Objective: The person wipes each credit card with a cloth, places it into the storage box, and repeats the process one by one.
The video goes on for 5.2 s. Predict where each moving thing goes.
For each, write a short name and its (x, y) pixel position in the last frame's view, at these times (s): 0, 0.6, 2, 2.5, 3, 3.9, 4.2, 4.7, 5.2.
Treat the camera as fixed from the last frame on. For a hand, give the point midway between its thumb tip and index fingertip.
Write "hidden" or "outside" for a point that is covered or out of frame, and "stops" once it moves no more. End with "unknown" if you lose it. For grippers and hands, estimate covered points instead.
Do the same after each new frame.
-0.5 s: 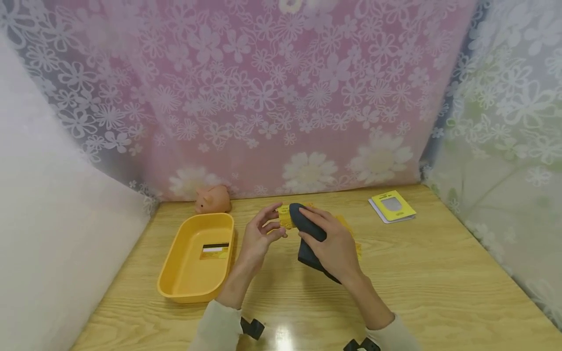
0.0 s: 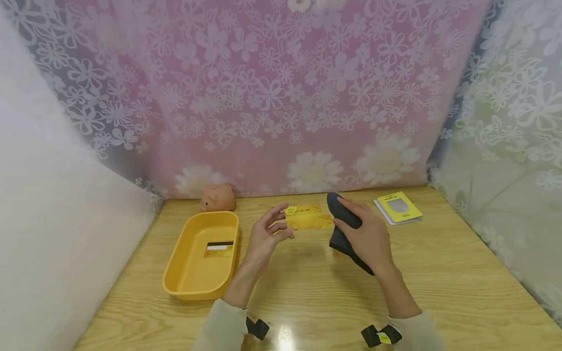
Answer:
dark blue cloth: (344, 231) (307, 244) (342, 231) (320, 236) (305, 245) (332, 235) (336, 232) (340, 229) (341, 229)
yellow credit card: (302, 216) (305, 212) (302, 216) (298, 219) (301, 214) (297, 217) (295, 216) (294, 216) (293, 225)
right hand: (340, 210) (302, 227) (340, 209) (316, 218) (299, 230) (328, 215) (334, 211) (339, 208) (340, 207)

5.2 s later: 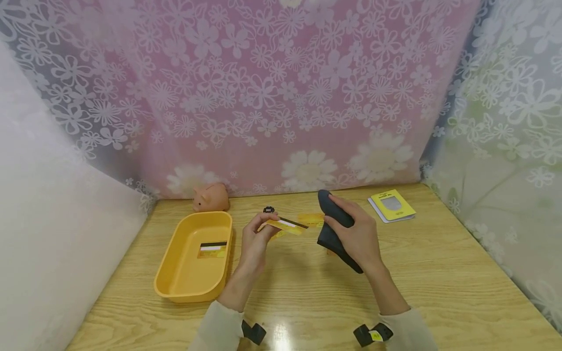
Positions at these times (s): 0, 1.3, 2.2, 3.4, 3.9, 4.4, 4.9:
dark blue cloth: (335, 228) (330, 230) (302, 244) (327, 232) (305, 244) (303, 246) (320, 238)
yellow credit card: (286, 224) (294, 215) (300, 210) (296, 218) (299, 215) (299, 215) (288, 217)
right hand: (334, 207) (327, 208) (296, 228) (324, 212) (299, 226) (297, 229) (316, 219)

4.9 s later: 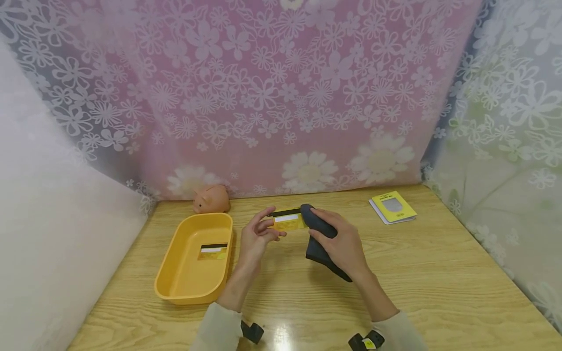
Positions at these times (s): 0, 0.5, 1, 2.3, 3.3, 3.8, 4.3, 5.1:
dark blue cloth: (321, 240) (325, 236) (300, 250) (329, 234) (331, 233) stops
yellow credit card: (289, 218) (294, 221) (300, 219) (288, 216) (215, 213) (204, 230) (212, 243) (213, 251)
left hand: (283, 219) (286, 221) (291, 223) (279, 216) (207, 212) (198, 229) (208, 241) (205, 238)
right hand: (317, 221) (321, 216) (294, 234) (327, 214) (329, 212) stops

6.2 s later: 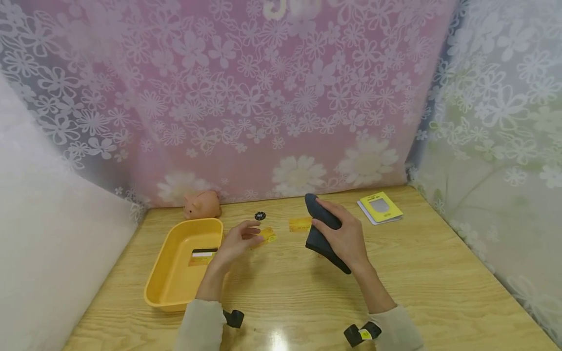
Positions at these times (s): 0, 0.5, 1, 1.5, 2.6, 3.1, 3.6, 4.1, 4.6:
dark blue cloth: (322, 232) (323, 230) (324, 231) (329, 238) (291, 249) (291, 246) (313, 238) (317, 232) (294, 244)
yellow credit card: (263, 236) (262, 237) (261, 237) (263, 237) (282, 222) (287, 217) (278, 221) (275, 219) (283, 219)
left hand: (267, 229) (264, 237) (262, 237) (265, 240) (283, 226) (282, 223) (274, 221) (271, 220) (278, 223)
right hand: (320, 210) (321, 210) (323, 211) (325, 217) (285, 233) (285, 230) (308, 219) (313, 213) (288, 229)

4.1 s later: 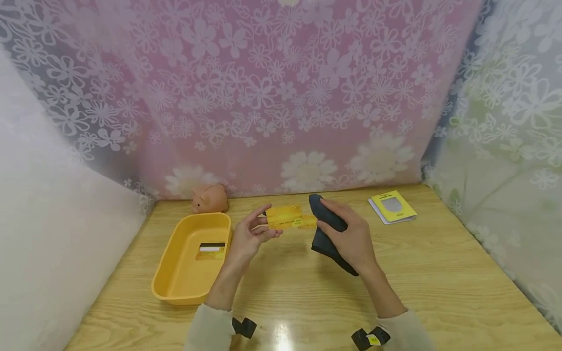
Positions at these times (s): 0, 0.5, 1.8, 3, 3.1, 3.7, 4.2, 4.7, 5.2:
dark blue cloth: (328, 232) (304, 244) (332, 234) (300, 251) (302, 249) (334, 234) (329, 234) stops
yellow credit card: (284, 217) (292, 218) (289, 220) (294, 218) (293, 218) (292, 223) (285, 222) (276, 228) (279, 228)
right hand: (324, 212) (298, 228) (327, 214) (292, 235) (296, 232) (330, 213) (326, 212) stops

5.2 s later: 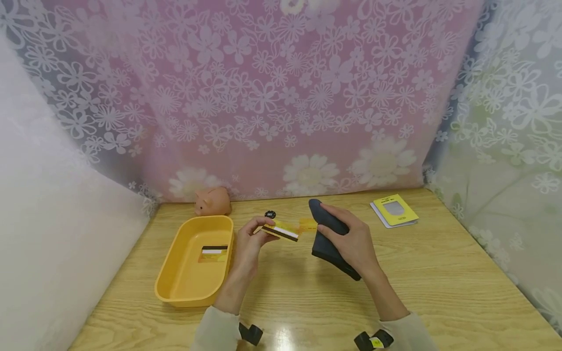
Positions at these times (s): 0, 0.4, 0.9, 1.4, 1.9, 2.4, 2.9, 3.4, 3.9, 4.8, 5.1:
dark blue cloth: (329, 238) (327, 238) (319, 241) (301, 252) (305, 252) (325, 248) (329, 245) (297, 254) (305, 253) (335, 251) (312, 257)
yellow credit card: (281, 230) (288, 223) (289, 222) (300, 219) (301, 219) (295, 226) (293, 224) (298, 220) (297, 223) (293, 229) (290, 232)
left hand: (280, 225) (280, 222) (285, 222) (295, 227) (295, 226) (292, 227) (287, 225) (289, 224) (291, 226) (287, 230) (291, 231)
right hand: (325, 216) (323, 217) (314, 221) (295, 234) (298, 235) (321, 228) (322, 227) (291, 238) (298, 236) (330, 233) (304, 240)

